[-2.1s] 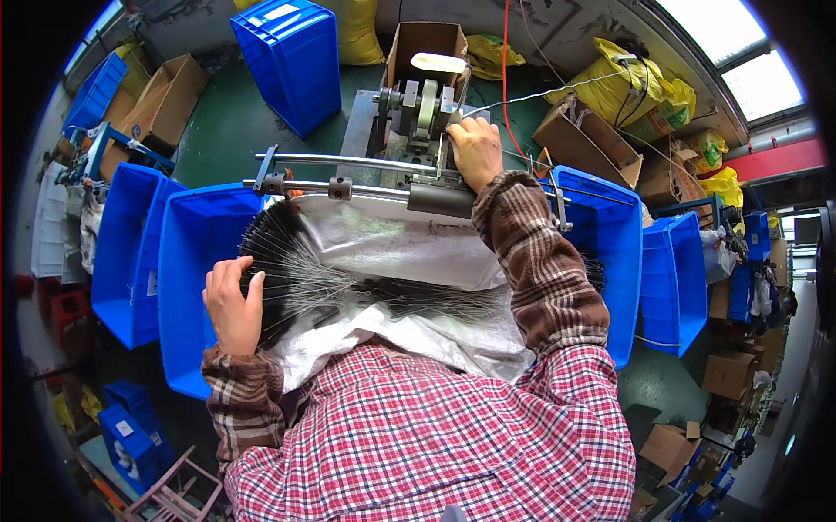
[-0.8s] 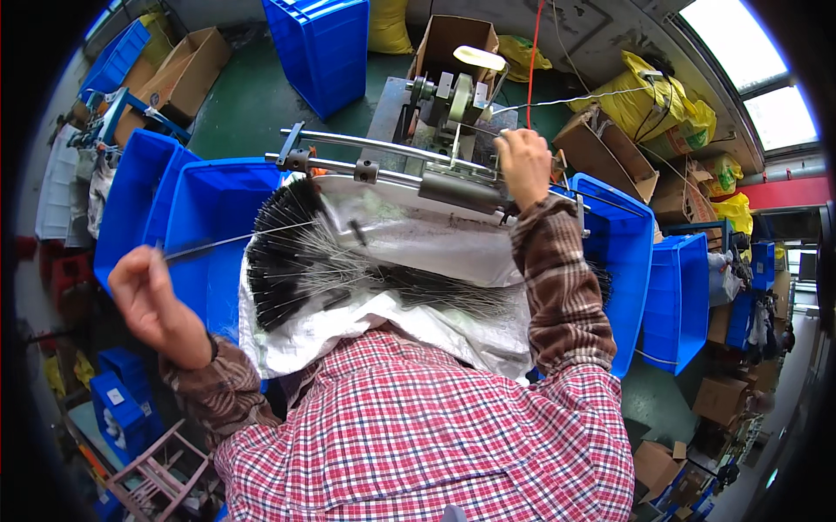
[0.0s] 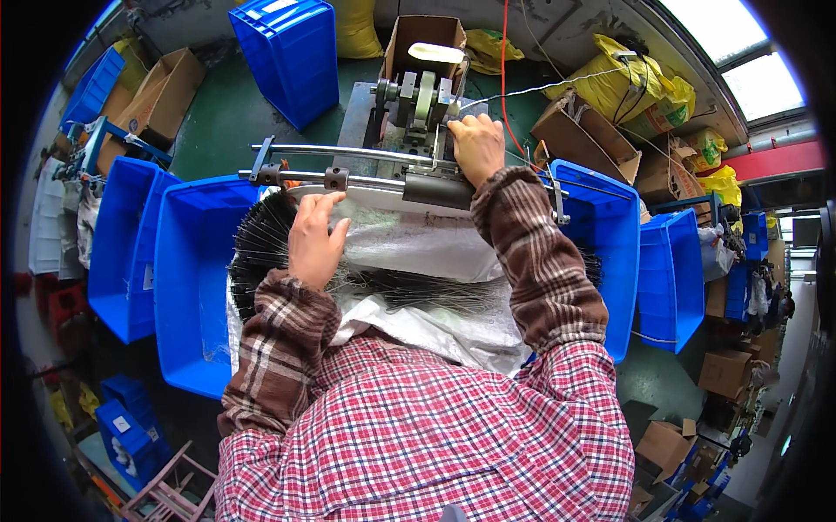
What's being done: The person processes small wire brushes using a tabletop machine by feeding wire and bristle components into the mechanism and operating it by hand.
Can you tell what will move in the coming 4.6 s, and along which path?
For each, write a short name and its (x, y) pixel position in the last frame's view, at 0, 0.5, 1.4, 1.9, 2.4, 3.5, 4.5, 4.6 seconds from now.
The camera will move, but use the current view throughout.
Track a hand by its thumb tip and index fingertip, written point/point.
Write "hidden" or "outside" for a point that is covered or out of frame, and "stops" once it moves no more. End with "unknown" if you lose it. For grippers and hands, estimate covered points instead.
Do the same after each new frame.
sliding metal carriage with cylindrical handle: (438, 191) (438, 191) (404, 187) (435, 191) (435, 191) (390, 185) (439, 192) (439, 192)
thin wire brush: hidden hidden (309, 241) (388, 226) (512, 150) (494, 138) hidden hidden
thin wire brush: hidden hidden hidden hidden hidden (340, 249) (519, 161) (516, 155)
left hand: (345, 223)/(341, 196) (336, 233)/(334, 221) (278, 217)/(276, 207) (363, 207)/(362, 199) (324, 237)/(322, 219) (306, 239)/(304, 232) (291, 233)/(287, 213) (262, 250)/(255, 230)
right hand: (454, 134)/(447, 131) (450, 131)/(442, 124) (430, 149)/(446, 136) (487, 194)/(485, 180) (450, 134)/(445, 134) (421, 150)/(435, 131) (450, 139)/(446, 139) (453, 135)/(449, 134)

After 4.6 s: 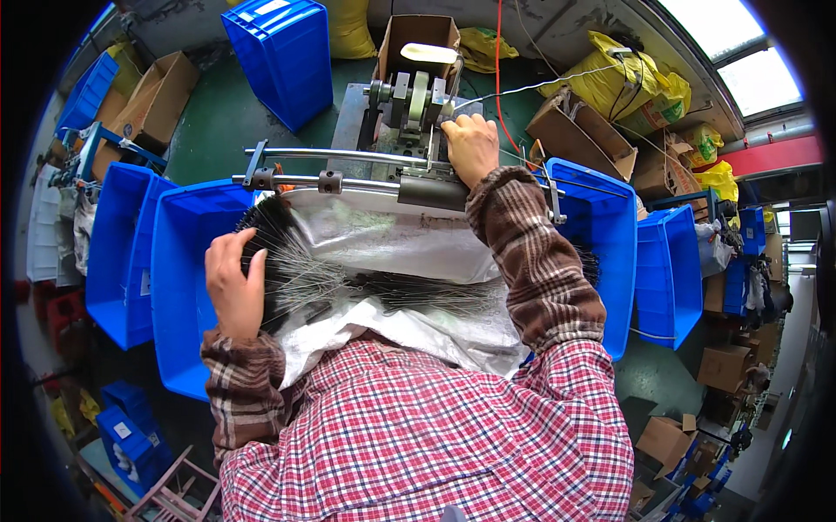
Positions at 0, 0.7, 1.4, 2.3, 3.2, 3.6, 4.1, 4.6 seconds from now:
sliding metal carriage with cylindrical handle: (434, 192) (433, 193) (416, 190) (430, 192) stops
thin wire brush: (512, 154) (450, 127) (434, 126) hidden hidden hidden hidden hidden
thin wire brush: hidden hidden hidden (253, 236) (508, 146) (505, 138) (505, 141) (454, 129)
left hand: (258, 254)/(250, 234) (242, 269)/(234, 252) (231, 247)/(224, 238) (250, 256)/(231, 232) (271, 241)/(253, 211) (311, 278)/(311, 250) (387, 244)/(391, 239) (315, 230)/(319, 215)
right hand: (448, 134)/(444, 134) (451, 152)/(467, 129) (445, 144)/(456, 134) (266, 238)/(254, 223) (444, 133)/(433, 125) (442, 132)/(432, 125) (439, 133)/(432, 125) (448, 155)/(469, 134)

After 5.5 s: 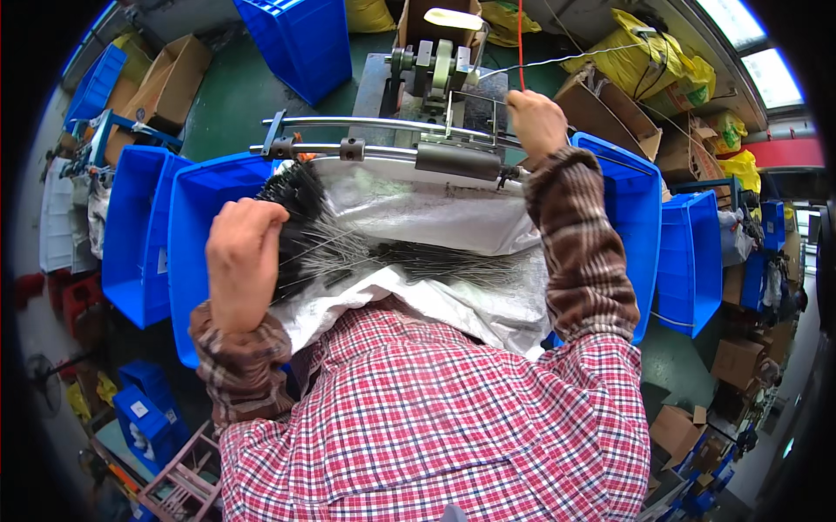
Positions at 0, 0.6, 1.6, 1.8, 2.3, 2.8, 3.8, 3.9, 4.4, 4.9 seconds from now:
sliding metal carriage with cylindrical handle: (457, 161) (457, 161) (457, 161) (457, 161) (436, 158) (452, 162) (452, 162) (452, 162) (452, 162) (408, 156)
thin wire brush: (320, 230) (435, 121) (533, 111) (532, 110) (459, 95) (478, 97) hidden hidden hidden hidden
thin wire brush: hidden hidden hidden hidden (326, 242) (401, 237) (533, 116) (532, 114) (537, 116) (514, 109)
left hand: (274, 222)/(276, 217) (336, 212)/(334, 193) (283, 268)/(278, 256) (286, 267)/(282, 253) (273, 259)/(272, 255) (331, 234)/(334, 228) (269, 247)/(262, 229) (266, 253)/(260, 238) (259, 242)/(258, 237) (159, 256)/(151, 252)
right hand: (510, 107)/(514, 109) (443, 135)/(433, 129) (465, 101)/(455, 93) (465, 100)/(453, 88) (453, 121)/(473, 108) (491, 106)/(493, 106) (467, 102)/(461, 99) (468, 102)/(462, 98) (468, 113)/(474, 94) (433, 118)/(452, 105)

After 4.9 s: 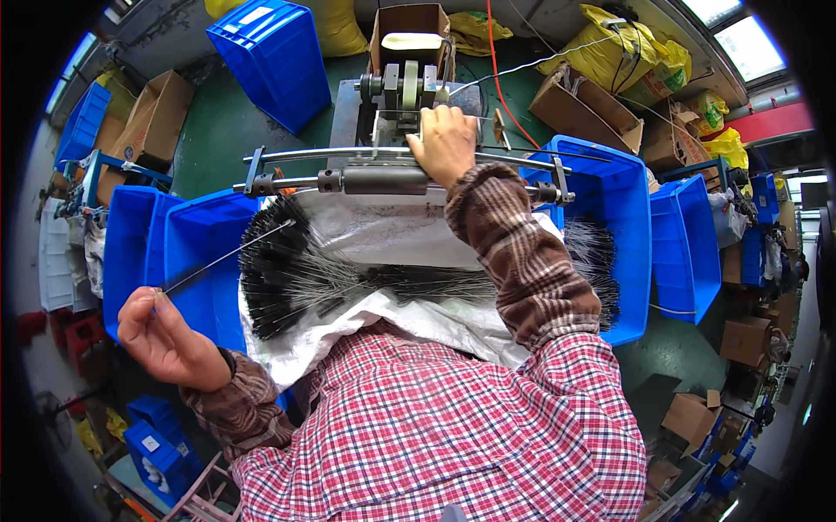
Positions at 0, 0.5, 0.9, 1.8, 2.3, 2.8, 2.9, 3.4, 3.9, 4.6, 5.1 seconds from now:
sliding metal carriage with cylindrical handle: (385, 180) (435, 178) (435, 178) (435, 178) (412, 179) (433, 178) (433, 178) (433, 178) (433, 178) (419, 179) (429, 177)
thin wire brush: (486, 120) (461, 116) hidden hidden hidden hidden hidden hidden hidden hidden hidden
thin wire brush: (225, 257) (363, 242) (388, 204) (510, 123) (433, 113) (452, 115) (454, 114) hidden hidden hidden hidden
thin wire brush: hidden hidden hidden hidden hidden (263, 261) (315, 255) (392, 183) (508, 126) (437, 113) (452, 114)
thin wire brush: hidden hidden hidden hidden hidden hidden hidden hidden hidden (292, 230) (385, 237)
left hand: (155, 297)/(148, 294) (317, 227)/(309, 214) (376, 210)/(368, 194) (256, 267)/(247, 256) (246, 263)/(242, 262) (186, 271)/(188, 263) (236, 252)/(237, 245) (370, 200)/(364, 184) (332, 221)/(325, 206) (259, 211)/(251, 198) (312, 211)/(308, 203)
right hand: (407, 139)/(424, 124) (480, 123)/(481, 119) (405, 213)/(395, 194) (440, 122)/(434, 112) (428, 140)/(447, 122) (466, 122)/(470, 121) (478, 120)/(479, 120) (408, 190)/(402, 175) (444, 119)/(437, 117) (432, 140)/(451, 124) (464, 120)/(466, 117)

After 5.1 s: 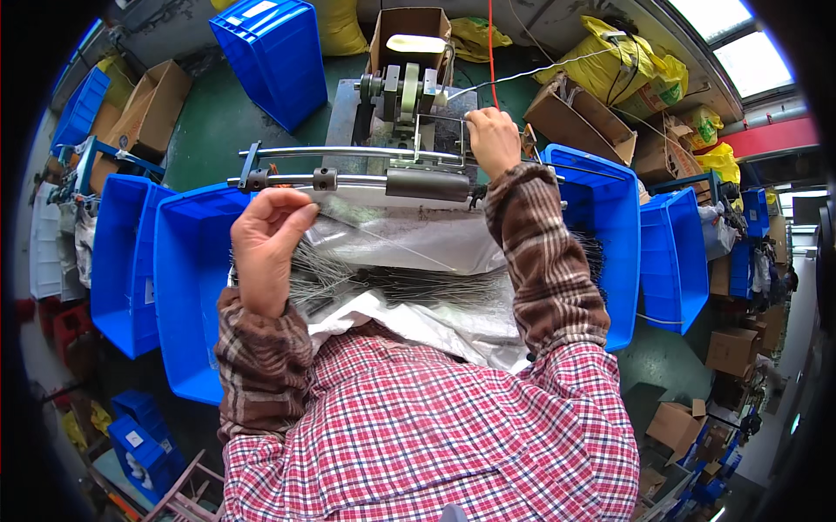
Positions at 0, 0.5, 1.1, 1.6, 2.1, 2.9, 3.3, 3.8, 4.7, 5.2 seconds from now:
sliding metal carriage with cylindrical handle: (427, 184) (427, 184) (427, 184) (428, 185) (380, 179) (432, 185) stops
thin wire brush: (379, 238) (396, 192) (502, 134) (443, 118) (483, 127) (472, 113) hidden hidden hidden hidden
thin wire brush: hidden hidden hidden hidden hidden hidden hidden hidden (438, 135) (506, 133)
left hand: (306, 209)/(302, 201) (387, 200)/(384, 189) (263, 234)/(258, 219) (268, 231)/(260, 213) (293, 249)/(285, 216) unknown
right hand: (460, 125)/(463, 122) (411, 204)/(403, 188) (430, 119)/(428, 115) (444, 141)/(458, 119) (406, 140)/(425, 126) (494, 123)/(496, 123) (468, 240)/(467, 227) (301, 221)/(302, 201) (444, 144)/(440, 134) (444, 123)/(438, 120)

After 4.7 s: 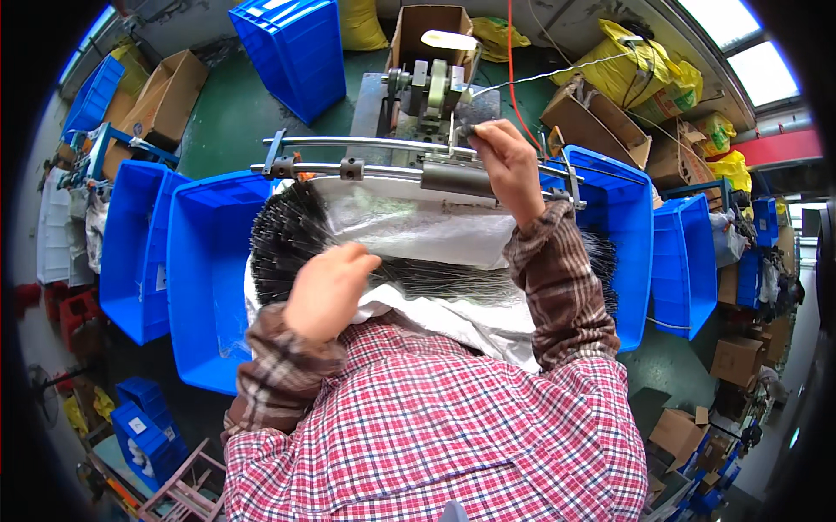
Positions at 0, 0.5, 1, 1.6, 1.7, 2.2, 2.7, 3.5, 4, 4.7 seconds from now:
sliding metal carriage with cylindrical handle: (458, 179) (458, 179) (458, 179) (458, 179) (464, 179) (407, 175) (455, 179) (455, 179) (455, 179) (401, 174)
thin wire brush: (468, 132) (531, 133) (530, 129) (466, 115) (474, 116) (507, 125) (493, 125) hidden hidden hidden
thin wire brush: hidden hidden hidden (323, 206) (326, 217) (386, 220) (392, 218) (531, 137) (528, 129) (504, 125)
left hand: (360, 279)/(372, 263) (399, 272)/(401, 271) (389, 272)/(387, 272) (332, 208)/(323, 182) (315, 202)/(302, 176) (328, 185)/(334, 172) (322, 178)/(326, 168) (291, 237)/(285, 219) (281, 240)/(275, 233) (238, 220)/(235, 216)
right hand: (474, 141)/(470, 131) (471, 120)/(465, 117) (468, 119)/(459, 113) (471, 132)/(479, 110) (474, 139)/(490, 117) (430, 136)/(447, 123) (516, 137)/(515, 138) (468, 120)/(463, 117) (467, 121)/(459, 114) (429, 136)/(446, 124)

